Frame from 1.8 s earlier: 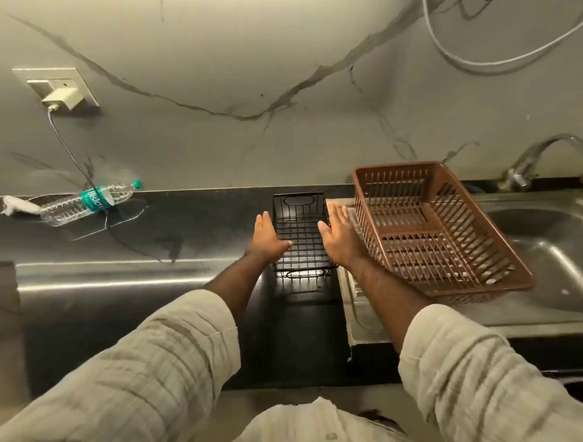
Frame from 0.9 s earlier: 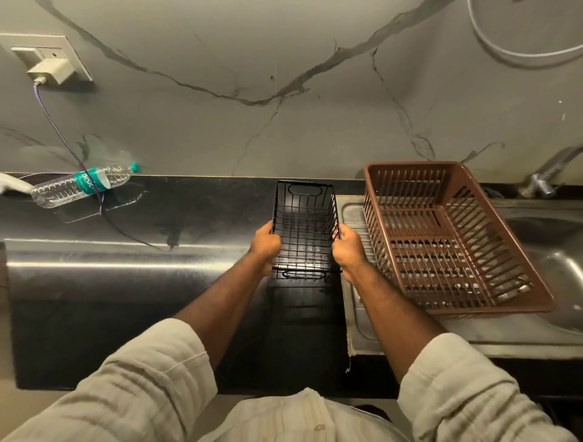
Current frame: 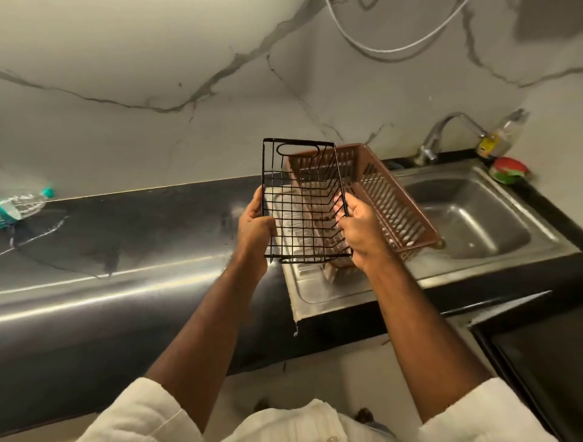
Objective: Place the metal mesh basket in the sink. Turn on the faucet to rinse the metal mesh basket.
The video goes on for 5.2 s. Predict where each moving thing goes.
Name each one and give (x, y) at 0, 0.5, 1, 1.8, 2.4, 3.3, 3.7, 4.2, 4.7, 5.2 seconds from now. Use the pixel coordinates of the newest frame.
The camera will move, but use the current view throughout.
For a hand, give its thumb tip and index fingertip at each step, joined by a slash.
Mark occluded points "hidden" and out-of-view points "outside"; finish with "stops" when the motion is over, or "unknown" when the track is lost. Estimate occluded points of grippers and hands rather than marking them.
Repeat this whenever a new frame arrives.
black wire mesh basket: (305, 202) (432, 214) (481, 199) (478, 202) (449, 226) (441, 225) stops
left hand: (273, 234)/(272, 192) (413, 250)/(406, 199) (465, 224)/(451, 185) (465, 214)/(462, 197) (439, 239)/(429, 231) (430, 237)/(419, 224) (421, 209)/(411, 190) (412, 201)/(393, 185) (408, 202)/(393, 187) (404, 208)/(392, 186)
right hand: (341, 225)/(332, 197) (459, 235)/(457, 210) (500, 217)/(494, 202) (505, 210)/(492, 199) (474, 234)/(466, 219) (463, 235)/(454, 221) (454, 200)/(450, 192) (438, 161)/(434, 153) (441, 164)/(432, 150) (429, 197)/(424, 193)

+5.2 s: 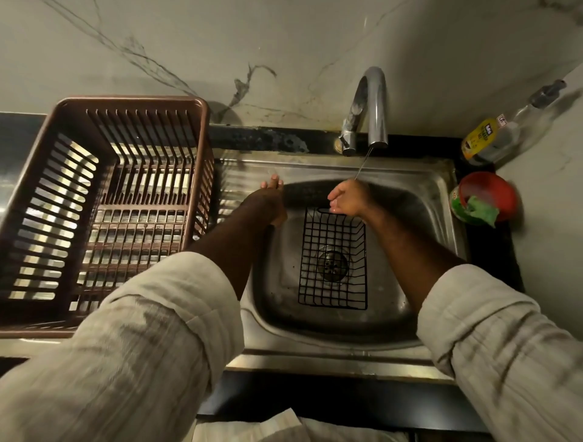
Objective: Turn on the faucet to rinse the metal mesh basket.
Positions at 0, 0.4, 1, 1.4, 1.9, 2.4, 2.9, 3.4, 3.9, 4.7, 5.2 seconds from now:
black wire mesh basket: (333, 260) (333, 260) (336, 259) (335, 259) (335, 259) (330, 248) (328, 227) (334, 206) (339, 207) (347, 211) (351, 207)
left hand: (272, 221)/(278, 178) (270, 222)/(280, 177) (273, 218)/(280, 177) (273, 217)/(279, 175) (276, 226)/(279, 177) (323, 208)/(300, 175) (326, 208)/(318, 184) (347, 201)/(336, 172) (358, 199)/(352, 173) (369, 167)/(361, 169) (349, 163)/(334, 159)
right hand: (331, 211)/(328, 202) (334, 209)/(325, 200) (325, 210)/(327, 211) (340, 210)/(334, 204) (354, 217)/(349, 213) (345, 188)/(329, 179) (347, 194)/(328, 179) (340, 161)/(343, 163) (359, 157)/(360, 172) (371, 159)/(371, 172) (374, 160)/(372, 174)

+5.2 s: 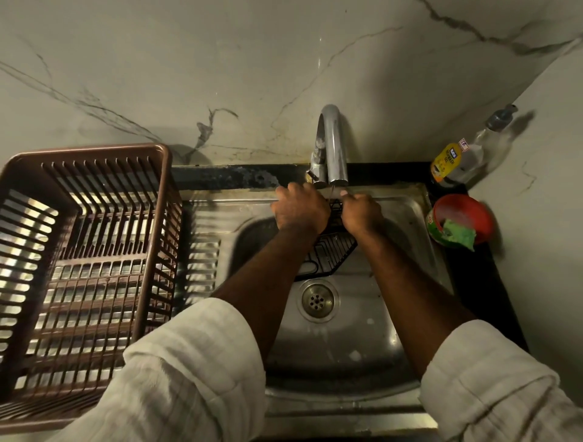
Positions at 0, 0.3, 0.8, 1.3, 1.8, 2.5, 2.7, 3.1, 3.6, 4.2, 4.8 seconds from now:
black wire mesh basket: (324, 242) (328, 241) (334, 240) (335, 242) (337, 242) (336, 241) (335, 241) (313, 243) (305, 248) (300, 243) (293, 243)
left hand: (319, 197)/(304, 192) (318, 194)/(299, 194) (332, 198)/(326, 195) (343, 201)/(332, 209) (346, 209)/(336, 197) (342, 200)/(335, 203) (337, 202)/(332, 209) (321, 218)/(307, 199) (315, 253)/(305, 200) (303, 241)/(289, 200) (294, 241)/(277, 200)
right hand: (345, 190)/(346, 204) (350, 191)/(350, 205) (365, 194)/(364, 205) (369, 197)/(369, 205) (370, 198)/(369, 207) (367, 195)/(361, 205) (363, 196)/(357, 208) (339, 201)/(338, 201) (323, 193)/(327, 200) (311, 197)/(301, 201) (305, 193)/(301, 199)

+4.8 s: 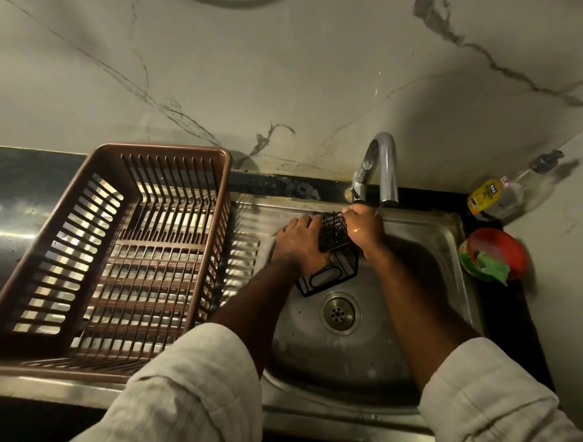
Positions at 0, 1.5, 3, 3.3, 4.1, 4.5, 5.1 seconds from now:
black wire mesh basket: (328, 253) (329, 256) (326, 255) (329, 246) (321, 227) (329, 250) (323, 244)
left hand: (331, 251)/(319, 211) (333, 254)/(320, 216) (326, 245)/(275, 214) (327, 232)/(276, 208) (317, 210)/(265, 183) (333, 235)/(283, 195) (319, 230)/(266, 196)
right hand: (345, 208)/(339, 214) (340, 226)/(337, 215) (352, 202)/(344, 222) (349, 201)/(341, 218) (346, 250)/(327, 234) (350, 205)/(330, 220) (346, 198)/(334, 198)

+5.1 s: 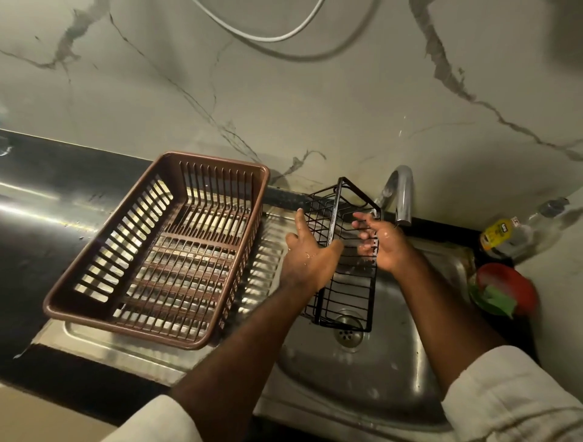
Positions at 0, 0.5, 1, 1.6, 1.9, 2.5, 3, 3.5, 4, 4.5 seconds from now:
black wire mesh basket: (341, 255) (334, 248) (336, 242) (358, 264) (357, 284) (345, 267) (332, 238) (318, 229) (312, 230) (326, 243)
left hand: (340, 239)/(298, 206) (338, 232)/(283, 210) (334, 226)/(284, 214) (336, 227)/(309, 239) (321, 208)/(311, 232) (320, 225)/(300, 221) (298, 213)/(290, 205) (295, 212)/(284, 209) (289, 205)/(275, 210) (292, 196)/(292, 215)
right hand: (365, 219)/(354, 218) (354, 235)/(348, 226) (360, 235)/(350, 234) (369, 217)/(376, 237) (353, 225)/(372, 240) (361, 218)/(351, 244) (363, 203)/(353, 209) (355, 236)/(345, 242) (362, 223)/(348, 229) (387, 218)/(373, 236)

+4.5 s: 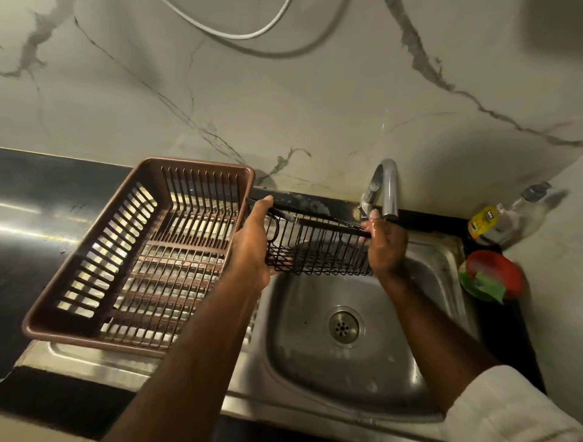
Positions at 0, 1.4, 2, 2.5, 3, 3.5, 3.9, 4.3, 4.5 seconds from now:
black wire mesh basket: (314, 242) (328, 264) (342, 284) (362, 290) (371, 284) (385, 280) (372, 276) (358, 274) (351, 283)
left hand: (277, 196)/(278, 215) (317, 243)/(282, 221) (352, 265)/(322, 220) (356, 286)/(349, 235) (380, 232)/(390, 229) (416, 211)/(395, 234) (364, 223)/(361, 241) unknown
right hand: (375, 212)/(362, 231) (360, 228)/(348, 242) (344, 210)/(346, 234) (362, 223)/(366, 244) (385, 237)/(385, 251) (412, 243)/(408, 244) (404, 232)/(405, 245) (366, 215)/(378, 246) (359, 208)/(365, 230)

